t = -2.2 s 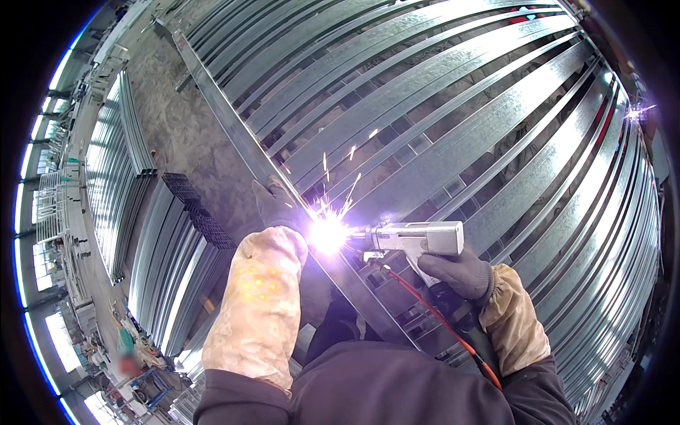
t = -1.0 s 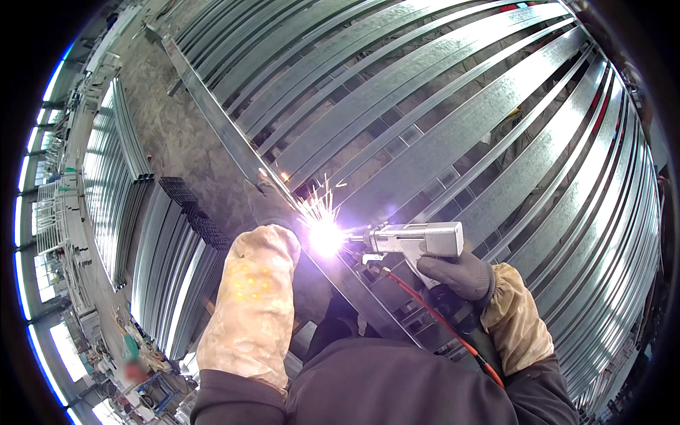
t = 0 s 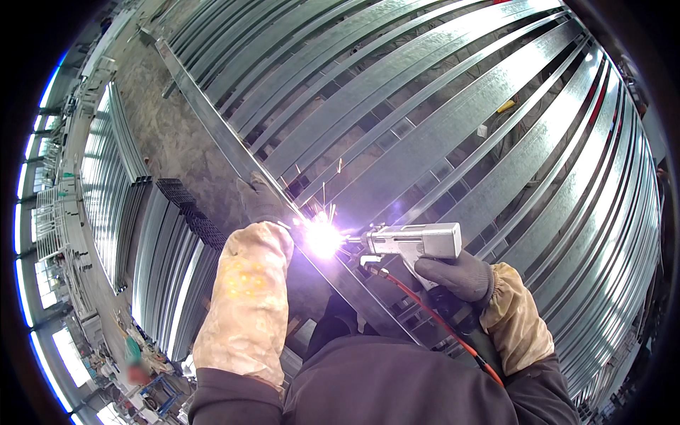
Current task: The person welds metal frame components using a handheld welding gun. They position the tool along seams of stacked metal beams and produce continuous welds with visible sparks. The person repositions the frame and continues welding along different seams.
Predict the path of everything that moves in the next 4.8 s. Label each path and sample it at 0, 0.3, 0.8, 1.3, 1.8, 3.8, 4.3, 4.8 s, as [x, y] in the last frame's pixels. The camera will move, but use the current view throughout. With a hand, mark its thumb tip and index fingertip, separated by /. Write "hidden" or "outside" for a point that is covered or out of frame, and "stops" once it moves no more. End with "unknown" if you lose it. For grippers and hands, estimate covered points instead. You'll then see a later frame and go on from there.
silver handheld welding gun with hose: [414, 244] [416, 247] [419, 250] [421, 254] [422, 258] [429, 267] [425, 259] [424, 257]
right hand: [418, 267]/[405, 260] [419, 268]/[406, 258] [422, 271]/[411, 267] [424, 275]/[412, 268] [426, 279]/[413, 276] [431, 288]/[417, 274] [427, 282]/[415, 272] [425, 280]/[412, 269]

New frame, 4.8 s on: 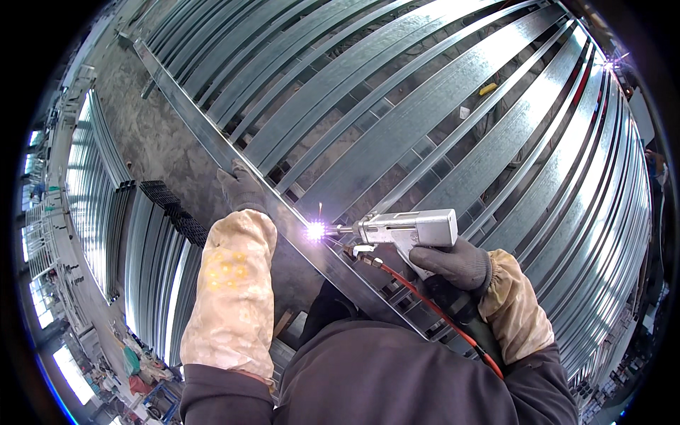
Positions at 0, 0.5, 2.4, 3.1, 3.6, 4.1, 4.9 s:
silver handheld welding gun with hose: [409, 233] [410, 233] hidden [655, 299] [459, 254] [436, 242] [430, 242]
left hand: [233, 160]/[220, 171] [233, 161]/[220, 170] [264, 164]/[259, 160] [314, 240]/[304, 238] [313, 254]/[304, 252] [323, 258]/[311, 255] [322, 262]/[311, 259]

